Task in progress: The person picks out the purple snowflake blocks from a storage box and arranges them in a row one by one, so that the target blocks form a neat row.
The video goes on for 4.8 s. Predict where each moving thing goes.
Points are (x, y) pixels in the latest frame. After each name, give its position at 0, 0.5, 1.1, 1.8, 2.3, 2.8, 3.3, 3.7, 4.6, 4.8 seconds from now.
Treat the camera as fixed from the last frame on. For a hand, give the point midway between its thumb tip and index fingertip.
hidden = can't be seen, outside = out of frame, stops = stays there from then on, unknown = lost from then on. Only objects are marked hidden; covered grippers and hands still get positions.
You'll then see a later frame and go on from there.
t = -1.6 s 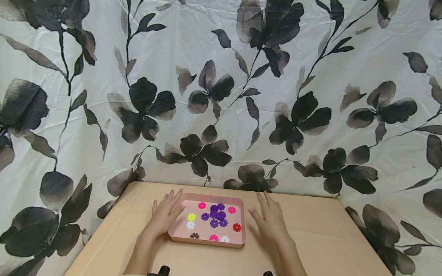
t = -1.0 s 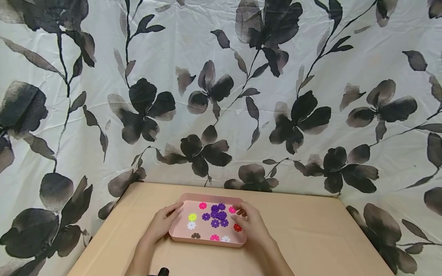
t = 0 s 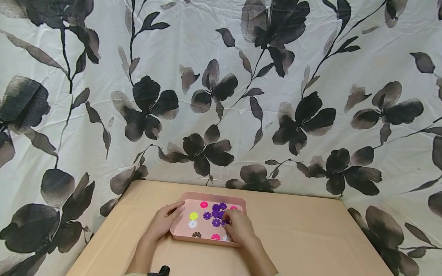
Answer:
purple snowflake block: (225, 222) (228, 220) (250, 200) (254, 207) (254, 216) (253, 218) stops
right hand: (222, 224) (225, 223) (249, 203) (253, 209) (253, 217) (253, 217) (238, 205) (217, 216) (214, 232) (214, 232)

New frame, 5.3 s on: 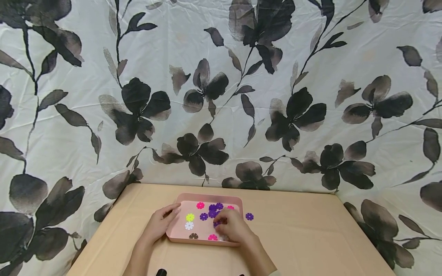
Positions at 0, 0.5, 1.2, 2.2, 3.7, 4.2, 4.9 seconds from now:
purple snowflake block: (217, 224) (237, 207) (263, 205) (258, 215) (259, 210) stops
right hand: (213, 227) (235, 209) (263, 205) (257, 216) (219, 209) (217, 214) (219, 220)

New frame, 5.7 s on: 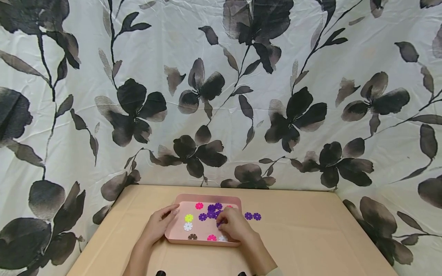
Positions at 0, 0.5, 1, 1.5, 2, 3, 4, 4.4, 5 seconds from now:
purple snowflake block: (220, 225) (236, 209) (258, 203) (267, 212) (266, 217) hidden (266, 218) stops
right hand: (216, 227) (233, 212) (257, 205) (267, 214) (265, 219) (252, 201) (220, 212) (219, 215) (219, 224)

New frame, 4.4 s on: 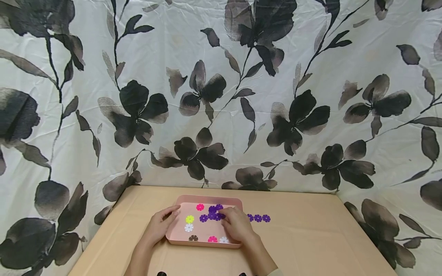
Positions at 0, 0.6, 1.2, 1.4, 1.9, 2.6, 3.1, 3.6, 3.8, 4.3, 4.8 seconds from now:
purple snowflake block: (222, 216) (221, 223) (222, 224) (225, 222) (241, 213) (274, 214) (276, 220) (275, 221) (275, 222) (274, 227) (274, 227)
right hand: (219, 218) (219, 227) (220, 226) (222, 223) (240, 214) (276, 215) (277, 221) (276, 222) (276, 222) (261, 207) (235, 209)

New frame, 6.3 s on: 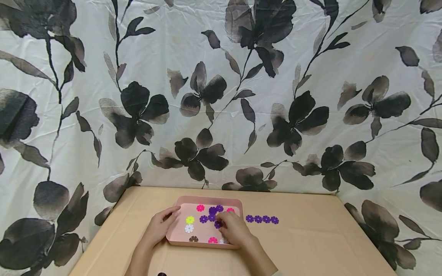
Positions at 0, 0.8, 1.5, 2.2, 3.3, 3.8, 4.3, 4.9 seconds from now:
purple snowflake block: (218, 224) (220, 225) (246, 206) (280, 205) (283, 220) (282, 225) stops
right hand: (216, 225) (217, 229) (244, 207) (280, 207) (284, 220) (280, 215) (253, 204) (226, 210)

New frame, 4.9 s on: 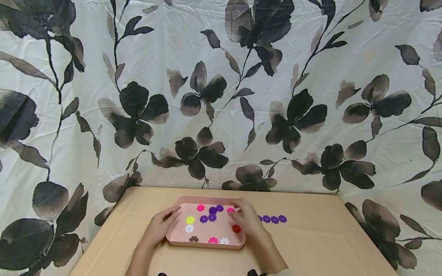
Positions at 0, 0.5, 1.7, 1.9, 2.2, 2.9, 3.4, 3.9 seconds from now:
purple snowflake block: (212, 218) (212, 218) (215, 232) (216, 231) (219, 228) (252, 207) (276, 209) (290, 218)
right hand: (227, 209) (212, 222) (213, 234) (213, 234) (216, 229) (251, 209) (277, 209) (291, 219)

